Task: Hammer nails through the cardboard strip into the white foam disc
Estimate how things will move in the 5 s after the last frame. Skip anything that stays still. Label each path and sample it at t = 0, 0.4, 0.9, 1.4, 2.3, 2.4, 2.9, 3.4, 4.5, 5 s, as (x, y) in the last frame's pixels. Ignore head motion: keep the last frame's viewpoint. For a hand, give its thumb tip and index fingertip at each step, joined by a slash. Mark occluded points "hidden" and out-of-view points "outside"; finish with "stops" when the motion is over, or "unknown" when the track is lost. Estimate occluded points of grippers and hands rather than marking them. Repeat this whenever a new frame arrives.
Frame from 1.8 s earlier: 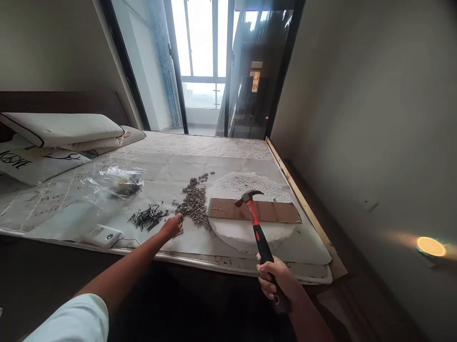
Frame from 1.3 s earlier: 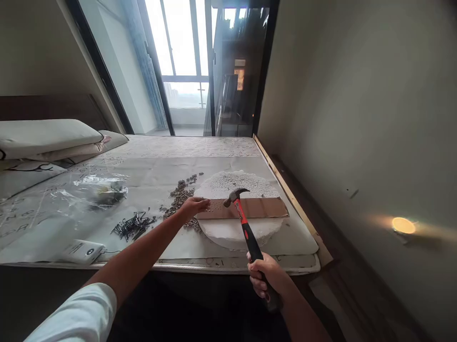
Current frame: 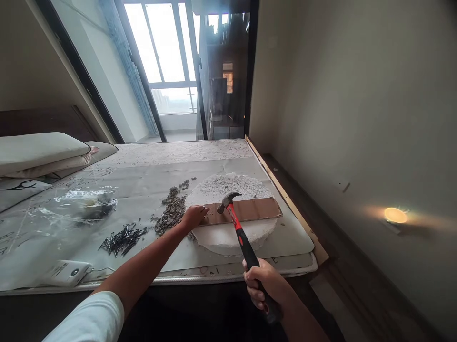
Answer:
red and black claw hammer: (243, 240) (241, 241) (227, 241) (216, 236) (215, 239) (214, 242) (215, 236) (215, 241) (238, 243) (243, 240)
thin metal nail: (207, 211) (207, 212) (209, 215) (207, 218) (208, 219) (207, 220) (203, 222) (200, 224) hidden hidden
thin metal nail: hidden hidden hidden hidden hidden hidden hidden hidden (162, 245) (189, 219)
left hand: (209, 208)/(203, 216) (210, 210)/(203, 219) (210, 214)/(205, 221) (209, 216)/(206, 223) (211, 218)/(207, 223) (210, 218)/(206, 224) (204, 221)/(201, 228) (189, 211)/(187, 217) (160, 250)/(162, 248) (186, 218)/(187, 216)
right hand: (248, 276)/(246, 266) (245, 279)/(245, 270) (235, 284)/(234, 276) (226, 284)/(224, 276) (226, 286)/(224, 278) (224, 287)/(224, 279) (223, 286)/(223, 280) (221, 282)/(222, 275) (240, 275)/(239, 267) (246, 273)/(244, 264)

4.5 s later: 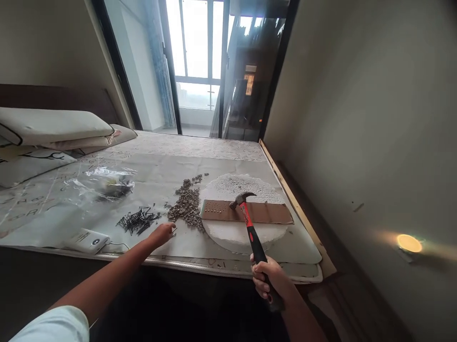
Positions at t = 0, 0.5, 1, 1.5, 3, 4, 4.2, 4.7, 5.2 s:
red and black claw hammer: (253, 237) (259, 236) (261, 235) (262, 235) (257, 235) (236, 231) (241, 223) (233, 231) (237, 232)
thin metal nail: (174, 229) (205, 209) (226, 208) (218, 207) (223, 208) (221, 212) (221, 210) (217, 213) (217, 213)
left hand: (173, 233)/(175, 232) (202, 208)/(203, 205) (227, 206)/(224, 207) (220, 207)/(214, 213) (225, 208)/(219, 213) (224, 211)/(220, 217) (221, 211)/(216, 216) (211, 203)/(206, 206) (212, 203)/(207, 206)
right hand: (254, 266)/(252, 260) (260, 266)/(257, 258) (264, 267)/(261, 258) (265, 267)/(261, 258) (261, 270)/(258, 261) (249, 271)/(246, 263) (248, 269)/(246, 264) (246, 271)/(244, 262) (247, 274)/(243, 267)

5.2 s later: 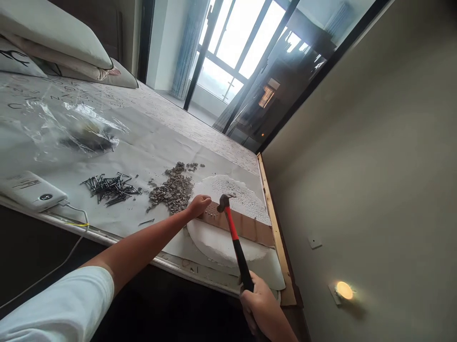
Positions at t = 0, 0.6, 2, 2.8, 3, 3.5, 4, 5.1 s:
red and black claw hammer: (238, 247) (241, 249) (265, 259) (267, 258) (267, 258) (267, 257) (268, 257) (250, 251)
thin metal nail: hidden hidden (213, 202) (221, 208) (221, 208) (220, 208) (221, 208) (217, 215)
left hand: (210, 201)/(203, 203) (201, 192)/(196, 196) (217, 201)/(205, 211) (224, 206)/(214, 211) (224, 206)/(215, 211) (224, 206)/(214, 211) (225, 209)/(212, 211) (216, 213)/(217, 215)
right hand: (241, 298)/(237, 288) (236, 288)/(233, 280) (257, 286)/(252, 275) (259, 285)/(253, 273) (258, 285)/(253, 273) (259, 286)/(254, 274) (261, 287)/(255, 275) (254, 301)/(246, 284)

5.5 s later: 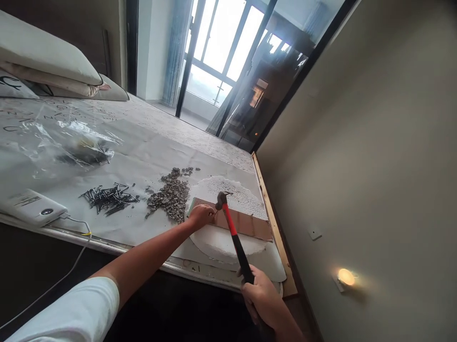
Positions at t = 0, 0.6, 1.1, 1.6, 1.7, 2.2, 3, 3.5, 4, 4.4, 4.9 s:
red and black claw hammer: (238, 243) (242, 240) (233, 247) (234, 249) (235, 251) (208, 247) (177, 227) stops
left hand: (213, 214)/(215, 217) (212, 214)/(213, 216) (206, 206)/(207, 206) (206, 203)/(206, 204) (206, 200)/(205, 202) (180, 273)/(173, 281) (177, 242)/(182, 242) (190, 209)/(192, 212) (206, 207)/(207, 210) (210, 212)/(213, 211) (210, 213)/(213, 212)
right hand: (247, 292)/(240, 278) (246, 290)/(240, 278) (241, 291)/(236, 281) (238, 293)/(234, 281) (237, 292)/(233, 282) (218, 294)/(211, 284) (182, 258)/(183, 250) (216, 219)/(212, 220) (222, 214)/(218, 216) (218, 214)/(216, 216) (218, 215)/(215, 217)

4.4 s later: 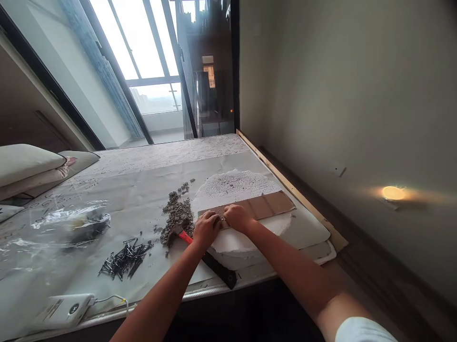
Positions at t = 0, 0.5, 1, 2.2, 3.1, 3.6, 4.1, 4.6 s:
thin metal nail: hidden hidden hidden hidden (221, 226) (211, 216) (220, 254) (231, 240)
left hand: (219, 222)/(222, 218) (220, 222)/(223, 218) (220, 222)/(223, 219) (217, 232)/(221, 231) (218, 236)/(223, 231) (212, 234)/(217, 231) (223, 258)/(227, 258) (232, 247)/(235, 257)
right hand: (228, 219)/(227, 221) (227, 219)/(227, 222) (230, 218)/(228, 221) (225, 216)/(225, 219) (225, 223)/(225, 224) (215, 211)/(213, 212) (223, 253)/(221, 258) unknown

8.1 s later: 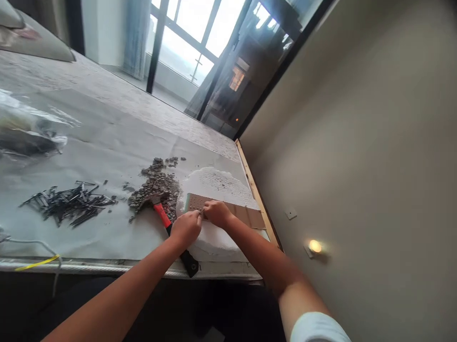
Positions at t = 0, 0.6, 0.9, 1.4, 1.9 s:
thin metal nail: (202, 215) (204, 213) (204, 212) (207, 198) (200, 216)
right hand: (207, 213)/(208, 215) (208, 207)/(207, 208) (209, 208)/(208, 207) (214, 198)/(210, 196) (204, 215)/(200, 217)

